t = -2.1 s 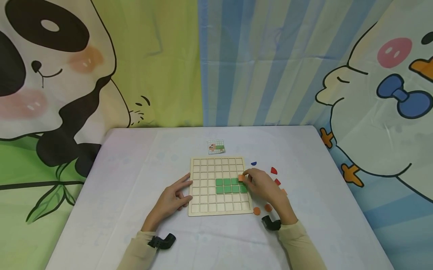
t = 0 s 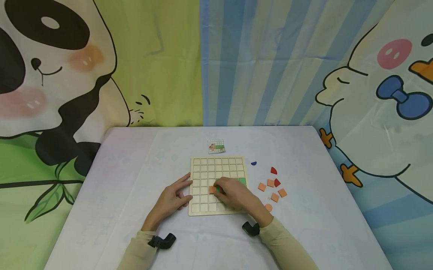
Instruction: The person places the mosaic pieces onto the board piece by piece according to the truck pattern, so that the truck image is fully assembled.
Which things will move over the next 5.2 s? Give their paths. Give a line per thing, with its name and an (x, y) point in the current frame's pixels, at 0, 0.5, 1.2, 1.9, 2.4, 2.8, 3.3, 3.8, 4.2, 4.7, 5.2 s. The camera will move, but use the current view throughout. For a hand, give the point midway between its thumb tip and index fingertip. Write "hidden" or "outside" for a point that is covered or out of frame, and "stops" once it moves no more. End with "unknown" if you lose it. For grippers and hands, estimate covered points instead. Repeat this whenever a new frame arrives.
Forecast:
right hand: (212, 192) (211, 192) (210, 192) (215, 191) (232, 190) (245, 189) (258, 189) stops

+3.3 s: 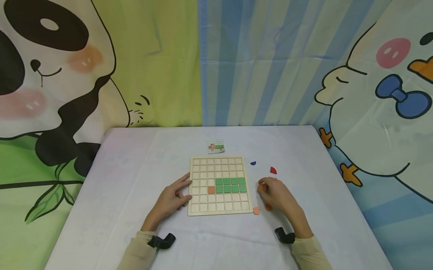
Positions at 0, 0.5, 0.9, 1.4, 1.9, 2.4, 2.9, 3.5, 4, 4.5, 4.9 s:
orange square tile: (261, 186) (262, 186) (262, 186) (261, 186) (259, 186) (248, 185) (237, 187) (227, 188) (221, 187) (215, 188) (213, 189)
right hand: (257, 189) (262, 190) (263, 191) (263, 192) (260, 190) (249, 188) (239, 191) (228, 191) (222, 191) (216, 191) (213, 192)

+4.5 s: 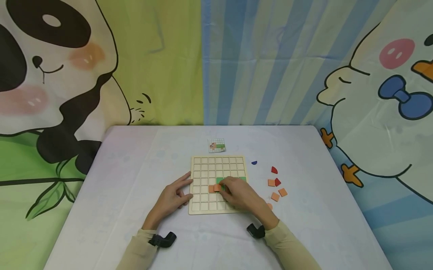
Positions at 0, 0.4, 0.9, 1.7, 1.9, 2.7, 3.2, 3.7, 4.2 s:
orange square tile: (216, 187) (214, 188) (211, 189) (205, 189) stops
right hand: (217, 190) (214, 191) (210, 191) (206, 190) (205, 190) (204, 190) (215, 189) (234, 185) (253, 183)

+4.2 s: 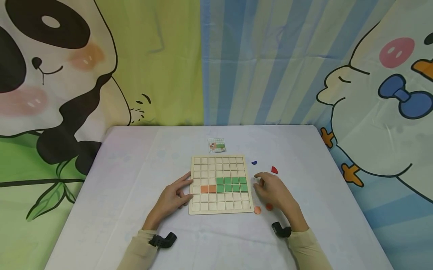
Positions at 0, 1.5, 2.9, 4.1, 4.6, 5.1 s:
orange square tile: hidden (271, 182) (253, 183) (226, 185) (218, 188) (213, 189)
right hand: (253, 183) (272, 186) (254, 185) (227, 189) (219, 191) (213, 192)

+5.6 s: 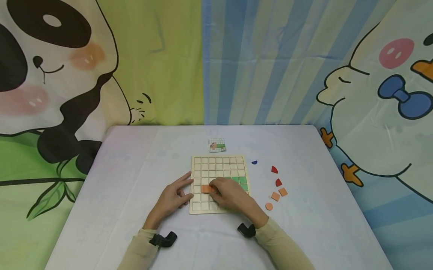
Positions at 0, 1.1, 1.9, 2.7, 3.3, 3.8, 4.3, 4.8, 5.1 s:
orange square tile: (207, 188) (197, 189) stops
right hand: (207, 191) (197, 190) (199, 189) (228, 186) (251, 186) (267, 192) (273, 197) (276, 201) (277, 201)

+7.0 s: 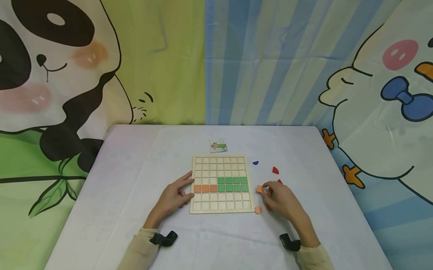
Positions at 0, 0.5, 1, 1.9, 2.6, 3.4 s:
orange square tile: (260, 189) (252, 187) (244, 186) (229, 183) (220, 181) (214, 181)
right hand: (261, 193) (252, 190) (244, 189) (229, 187) (220, 185) (214, 183)

